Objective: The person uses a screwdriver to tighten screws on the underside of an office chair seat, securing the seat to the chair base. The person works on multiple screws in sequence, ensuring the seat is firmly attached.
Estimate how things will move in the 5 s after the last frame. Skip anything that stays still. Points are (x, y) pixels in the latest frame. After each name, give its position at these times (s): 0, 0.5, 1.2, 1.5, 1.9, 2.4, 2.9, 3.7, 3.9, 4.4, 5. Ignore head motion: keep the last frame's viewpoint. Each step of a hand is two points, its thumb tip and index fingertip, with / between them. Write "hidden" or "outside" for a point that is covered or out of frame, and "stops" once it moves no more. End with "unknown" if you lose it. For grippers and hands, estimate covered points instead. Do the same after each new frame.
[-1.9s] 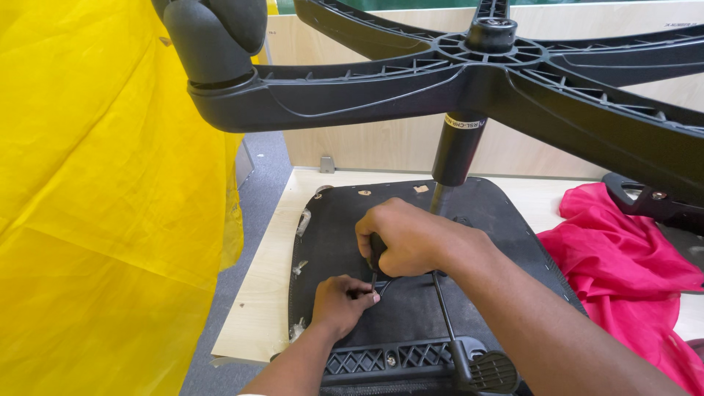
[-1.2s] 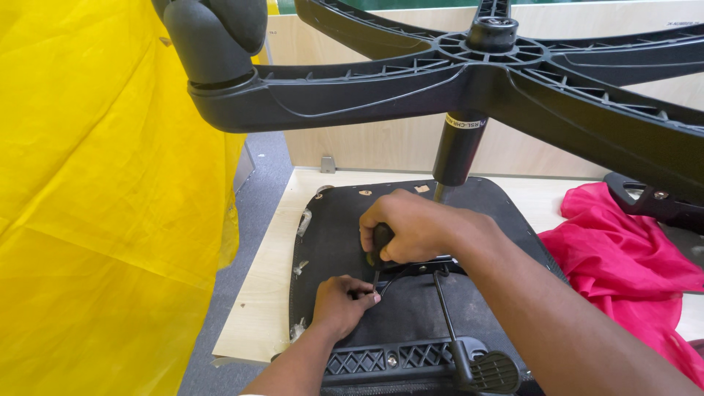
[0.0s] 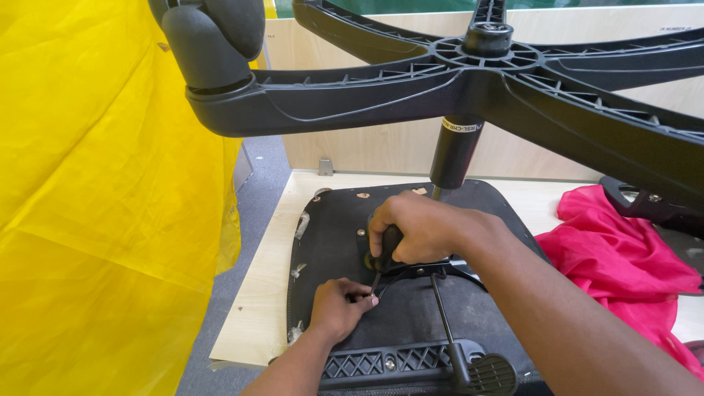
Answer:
right hand: (399, 255)/(377, 251) (400, 254)/(369, 256) (392, 260)/(377, 251) (384, 253)/(381, 243) (382, 253)/(381, 244) (375, 260)/(374, 240) (378, 260)/(378, 241) (378, 259)/(380, 243) (384, 264)/(367, 255) (391, 262)/(372, 251) (391, 266)/(364, 257)

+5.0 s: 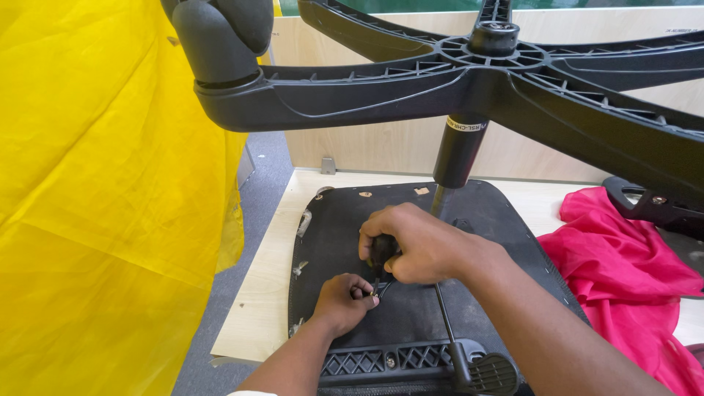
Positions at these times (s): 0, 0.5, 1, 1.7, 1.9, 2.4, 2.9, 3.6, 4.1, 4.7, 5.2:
right hand: (394, 265)/(367, 256) (380, 269)/(371, 227) (386, 261)/(386, 219) (387, 256)/(377, 226) (381, 259)/(379, 220) (397, 243)/(384, 213) (384, 252)/(378, 221) (381, 261)/(362, 229) (379, 252)/(377, 219) (381, 253)/(375, 221) (384, 251)/(365, 220)

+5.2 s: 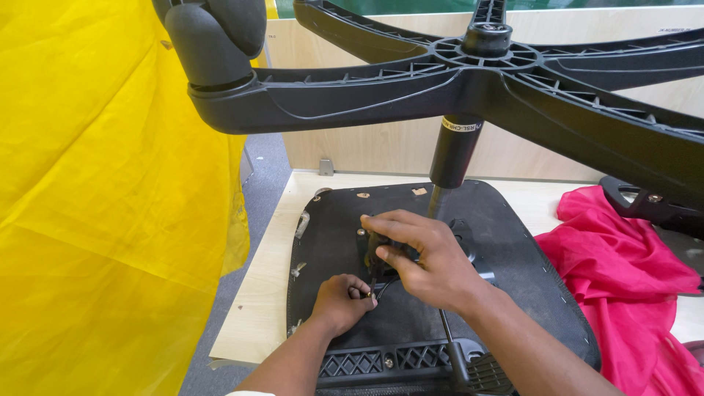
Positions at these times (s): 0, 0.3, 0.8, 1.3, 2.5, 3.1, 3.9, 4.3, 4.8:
black-handled screwdriver: (376, 251) (371, 252) (370, 249) (377, 251) (381, 257) (379, 258) (389, 262) stops
right hand: (381, 251)/(362, 221) (375, 256)/(355, 222) (365, 254)/(353, 226) (386, 246)/(367, 221) (397, 267)/(380, 251) (386, 265)/(373, 245) (401, 273)/(380, 270) stops

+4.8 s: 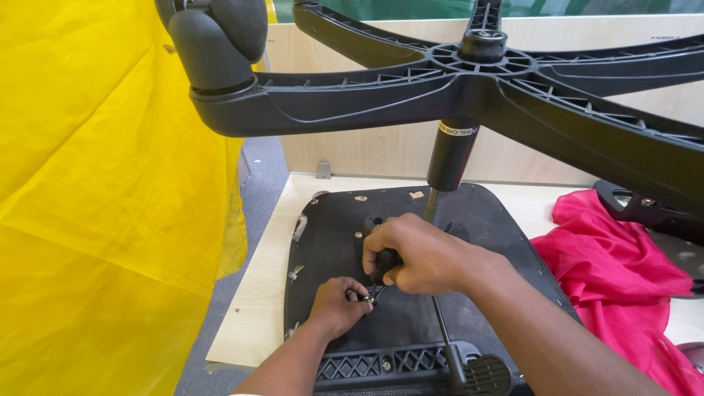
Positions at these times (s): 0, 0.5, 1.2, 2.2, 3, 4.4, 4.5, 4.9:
right hand: (393, 279)/(376, 272) (376, 266)/(384, 255) (370, 262)/(378, 250) (409, 274)/(386, 267) (394, 282)/(380, 271) (395, 277)/(374, 265) (397, 276)/(362, 269) (401, 283)/(368, 275)

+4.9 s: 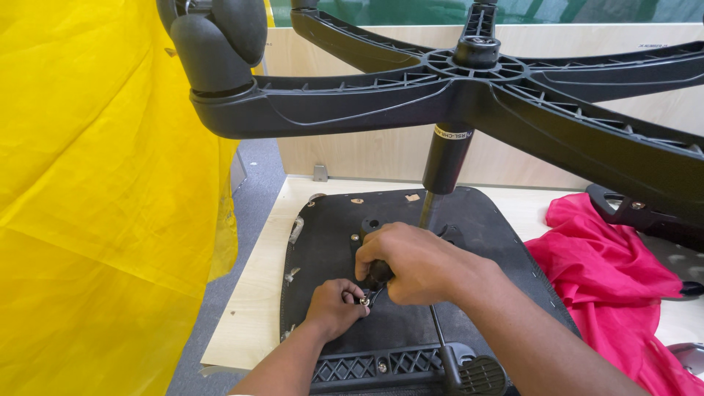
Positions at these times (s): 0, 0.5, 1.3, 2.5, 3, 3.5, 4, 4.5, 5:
black-handled screwdriver: (377, 275) (377, 270) (375, 264) (379, 262) (377, 264) (374, 270) (375, 275) (379, 269) (367, 265)
right hand: (395, 285)/(364, 277) (393, 280)/(367, 270) (384, 276)/(369, 264) (382, 277)/(371, 265) (392, 277)/(375, 271) (393, 277)/(367, 275) (391, 289)/(366, 285) (398, 276)/(368, 278) (375, 280)/(349, 253)

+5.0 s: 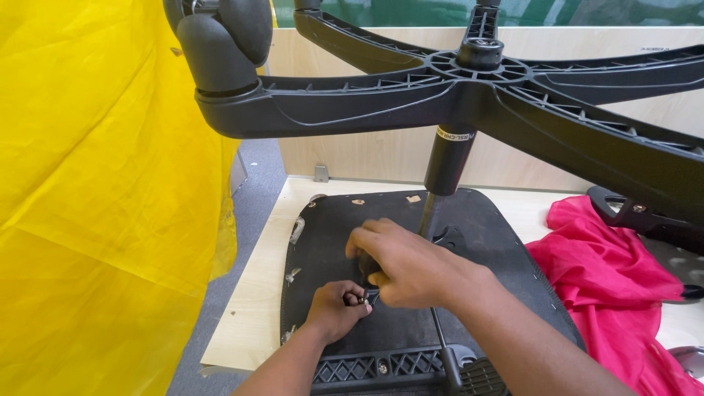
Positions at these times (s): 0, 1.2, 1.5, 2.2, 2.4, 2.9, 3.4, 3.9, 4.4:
black-handled screwdriver: (368, 267) (376, 269) (373, 272) (363, 267) (365, 265) (355, 261) (376, 254) (385, 265) (391, 265)
right hand: (376, 283)/(350, 255) (381, 278)/(370, 239) (380, 276)/(366, 241) (356, 280)/(346, 243) (362, 271)/(355, 234) (346, 274)/(342, 240) (375, 256)/(369, 226) (383, 273)/(387, 242) (386, 272)/(395, 241)

